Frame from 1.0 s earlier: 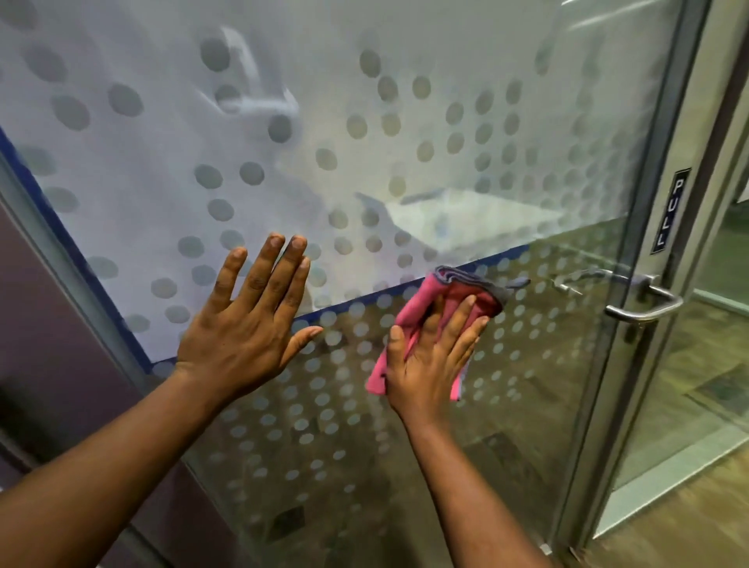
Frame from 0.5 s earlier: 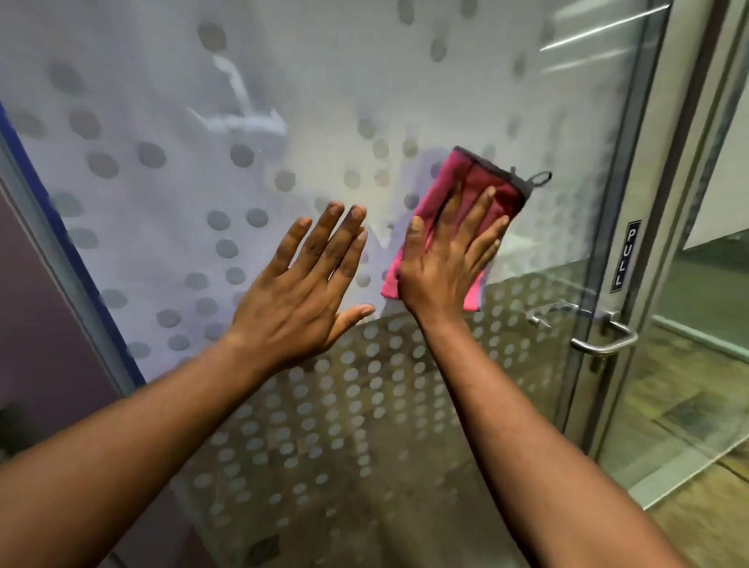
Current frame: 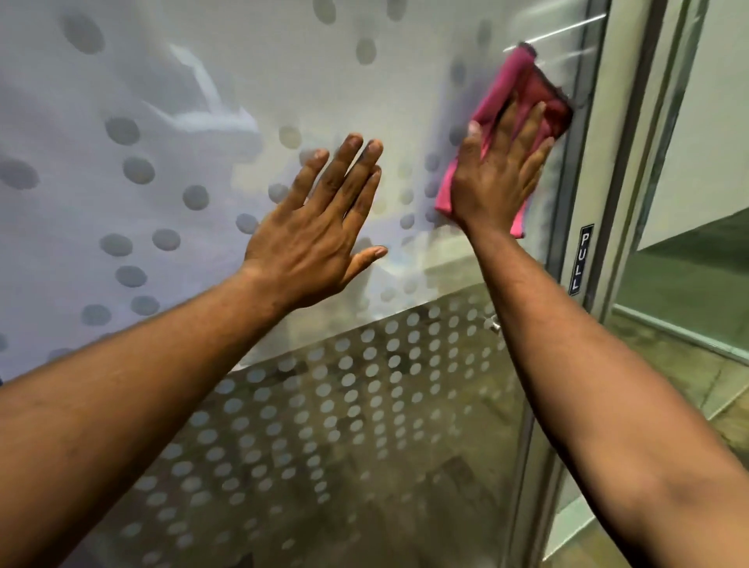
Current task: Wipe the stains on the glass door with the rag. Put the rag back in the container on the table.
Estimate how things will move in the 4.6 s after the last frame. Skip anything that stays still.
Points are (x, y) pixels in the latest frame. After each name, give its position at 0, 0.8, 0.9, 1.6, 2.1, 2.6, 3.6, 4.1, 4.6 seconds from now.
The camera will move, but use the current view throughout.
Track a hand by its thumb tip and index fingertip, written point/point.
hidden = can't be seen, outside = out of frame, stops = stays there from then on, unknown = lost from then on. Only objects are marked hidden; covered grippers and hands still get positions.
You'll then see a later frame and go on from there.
pink rag with grey trim: (506, 129) (383, 356) (358, 366) (361, 392) (618, 468) outside outside outside hidden
left hand: (390, 243)/(377, 154) (387, 241)/(372, 154) (384, 253)/(369, 164) (293, 329)/(217, 237) (479, 377)/(414, 355) outside outside outside unknown
right hand: (474, 134)/(517, 110) (369, 362)/(404, 335) (336, 376)/(370, 339) (375, 396)/(356, 368) (677, 469)/(698, 456) outside outside unknown

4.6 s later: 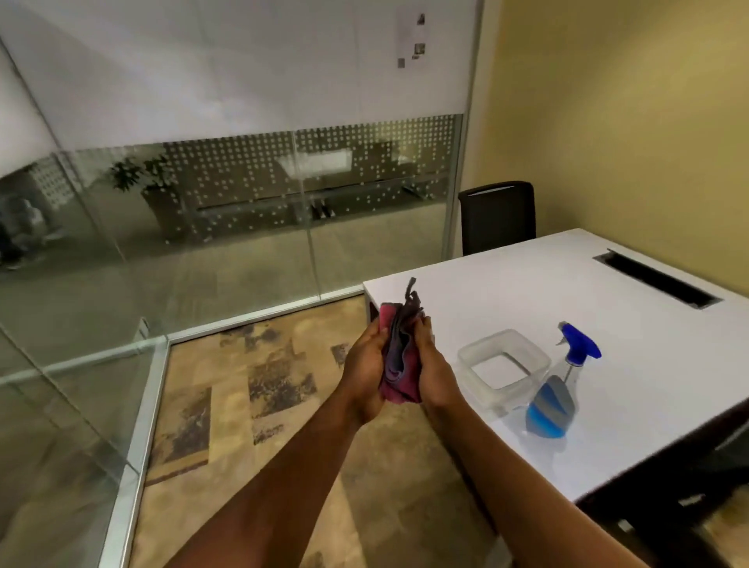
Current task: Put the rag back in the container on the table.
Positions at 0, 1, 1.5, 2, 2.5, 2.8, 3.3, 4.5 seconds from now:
pink rag with grey trim: (400, 349) (446, 314) (489, 320) (488, 347) (483, 361) stops
spray bottle with blue trigger: (558, 391) (558, 391) (558, 391) (558, 391) (558, 391) (558, 391) (558, 391) (562, 309)
left hand: (389, 326)/(407, 314) (458, 303)/(475, 307) (481, 311)/(486, 307) (486, 336)/(493, 337) (488, 345)/(494, 347) (476, 340)/(477, 343) (495, 346)/(494, 348) (531, 319)/(543, 308)
right hand: (417, 321)/(392, 321) (473, 297)/(470, 302) (520, 328)/(518, 331) (510, 362)/(513, 370) (505, 372)/(506, 378) (503, 376)/(507, 380) (512, 375)/(519, 391) (539, 290)/(566, 297)

